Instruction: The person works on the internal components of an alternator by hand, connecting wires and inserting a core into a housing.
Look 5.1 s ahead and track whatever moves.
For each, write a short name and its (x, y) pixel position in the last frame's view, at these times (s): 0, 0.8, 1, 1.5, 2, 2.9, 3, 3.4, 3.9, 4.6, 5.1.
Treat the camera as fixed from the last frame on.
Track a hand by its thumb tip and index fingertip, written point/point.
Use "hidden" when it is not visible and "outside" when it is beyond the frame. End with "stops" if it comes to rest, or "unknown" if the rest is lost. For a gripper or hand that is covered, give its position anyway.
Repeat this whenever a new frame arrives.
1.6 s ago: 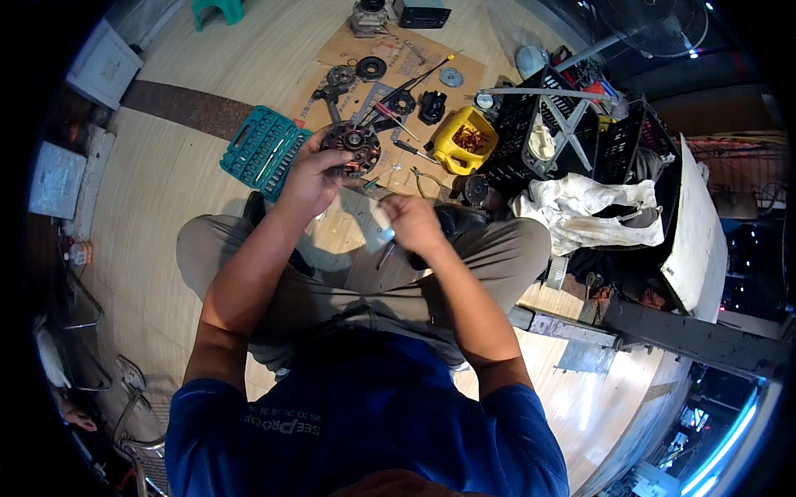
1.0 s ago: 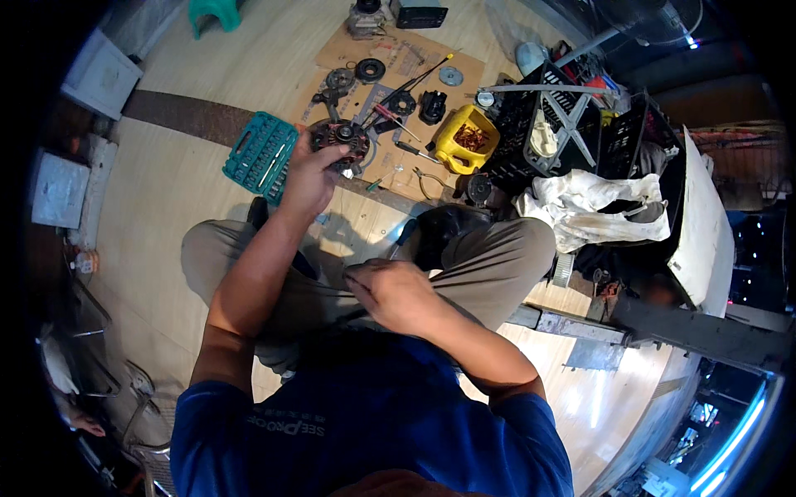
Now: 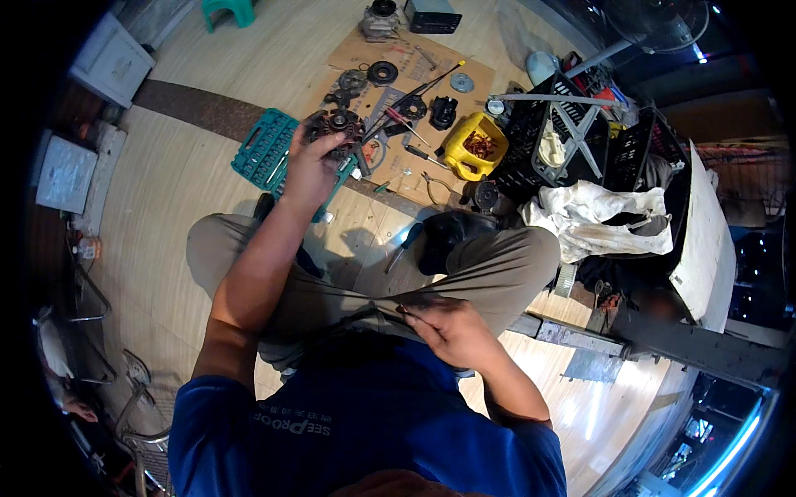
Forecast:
round alternator part with copper windings: (336, 134) (356, 144) (367, 145) (359, 147) (354, 148) (368, 166) (368, 168) (369, 169) (374, 177) (380, 176) (355, 166)
left hand: (340, 137)/(330, 114) (357, 155)/(349, 119) (364, 156)/(358, 120) (348, 142)/(352, 126) (336, 141)/(351, 128) (355, 164)/(373, 132) (359, 167)/(375, 135) (361, 170)/(375, 137) (370, 180)/(385, 148) (388, 187)/(387, 155) (355, 154)/(366, 141)
right hand: (416, 317)/(413, 308) (416, 220)/(429, 190) (389, 195)/(388, 189) (377, 205)/(379, 196) (423, 200)/(425, 191) (399, 204)/(398, 195) (403, 203)/(402, 196) (412, 209)/(407, 205) (421, 215)/(418, 212) (412, 197)/(411, 196) (454, 154)/(451, 154)

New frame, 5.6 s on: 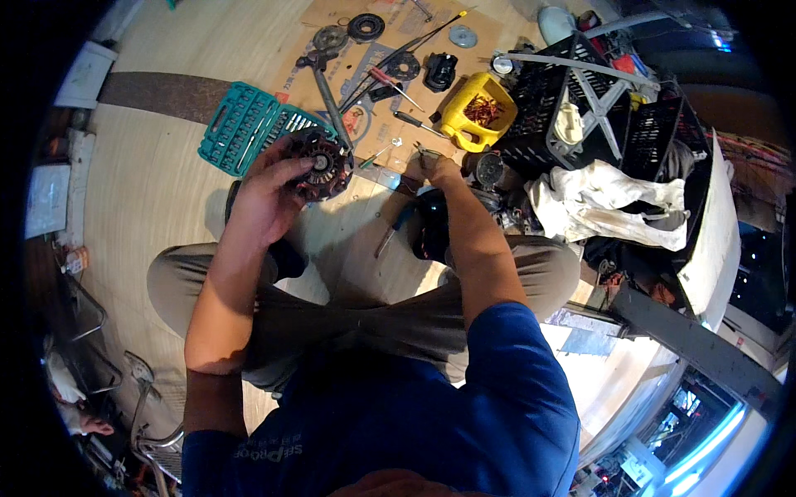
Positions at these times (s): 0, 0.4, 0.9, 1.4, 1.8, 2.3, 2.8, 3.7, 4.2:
round alternator part with copper windings: (320, 165) (312, 159) (308, 144) (293, 158) (290, 159) (299, 158) (305, 157) (315, 167) (318, 166)
yellow-handled pliers: (425, 154) (424, 161) (394, 118) (413, 145) (386, 166) (384, 170) (412, 144) (389, 162) (389, 171)
left hand: (310, 158)/(322, 135) (300, 139)/(312, 128) (293, 126)/(310, 113) (286, 129)/(307, 112) (281, 127)/(298, 107) (287, 127)/(305, 106) (292, 128)/(313, 111) (303, 133)/(322, 125) (310, 137)/(327, 124)
right hand: (426, 175)/(440, 161) (421, 173)/(431, 162) (402, 120)/(386, 108) (412, 157)/(423, 115) (408, 172)/(386, 126) (404, 175)/(384, 129) (392, 170)/(409, 127) (406, 168)/(406, 127) (402, 177)/(394, 139)

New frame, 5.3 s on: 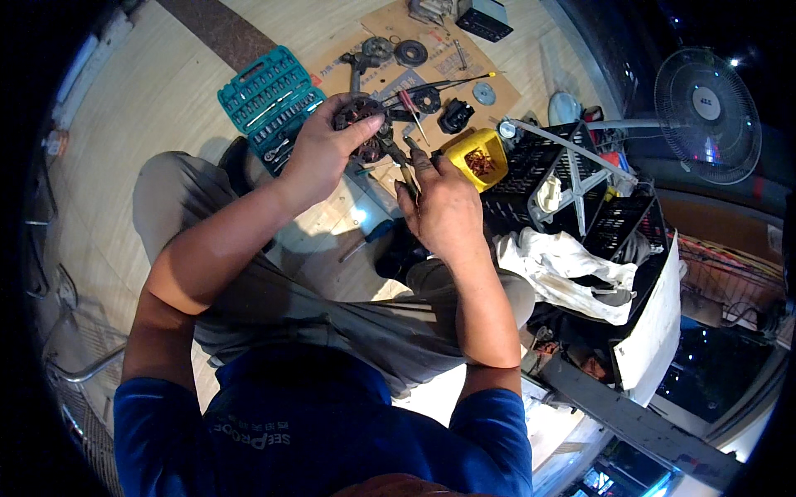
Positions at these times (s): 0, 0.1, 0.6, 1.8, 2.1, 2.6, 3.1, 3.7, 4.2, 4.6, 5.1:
round alternator part with copper windings: (363, 129) (363, 127) (360, 121) (301, 141) (299, 148) (298, 141) stops
yellow-handled pliers: (404, 169) (401, 168) (388, 151) (394, 182) (398, 178) (400, 182) (400, 182) (400, 182) (400, 182) hidden hidden
small black handheld tool: hidden hidden hidden hidden hidden hidden hidden hidden (410, 118) (417, 124) (373, 124)
left hand: (377, 118)/(373, 105) (376, 118)/(368, 102) (352, 101)/(359, 92) (288, 126)/(292, 124) (284, 137)/(285, 135) (314, 12)/(314, 16) (244, 10)/(257, 10) outside (389, 99)/(398, 102) (420, 79)/(427, 80) (381, 14)/(387, 28)
right hand: (406, 188)/(421, 154) (402, 187)/(416, 156) (389, 169)/(401, 149) (390, 187)/(406, 185) (394, 186)/(409, 180) (335, 250)/(342, 231) (330, 353)/(321, 331) (353, 349)/(348, 340) (430, 115)/(416, 126) (413, 111)/(398, 125) (382, 118)/(366, 138)

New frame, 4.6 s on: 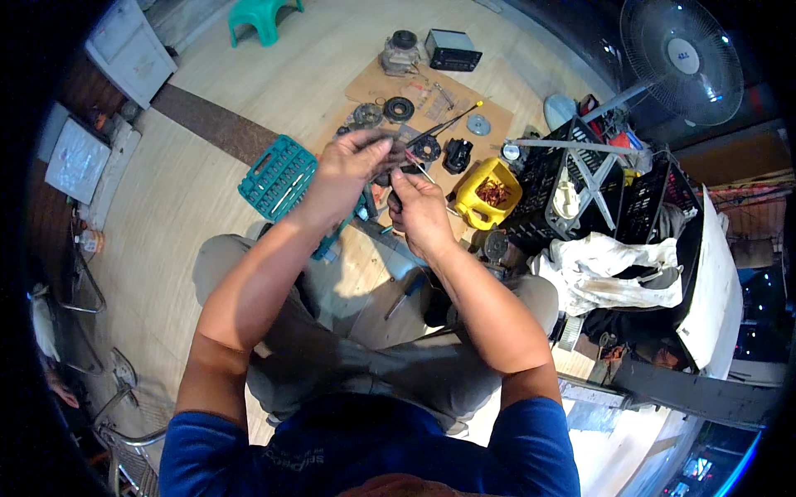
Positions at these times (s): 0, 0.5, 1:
small black handheld tool: (400, 180) (360, 192) (355, 183)
left hand: (386, 142)/(396, 139) (332, 99)/(342, 109) (304, 104)/(321, 105)
right hand: (393, 170)/(385, 186) (365, 185)/(359, 205) (365, 176)/(357, 184)

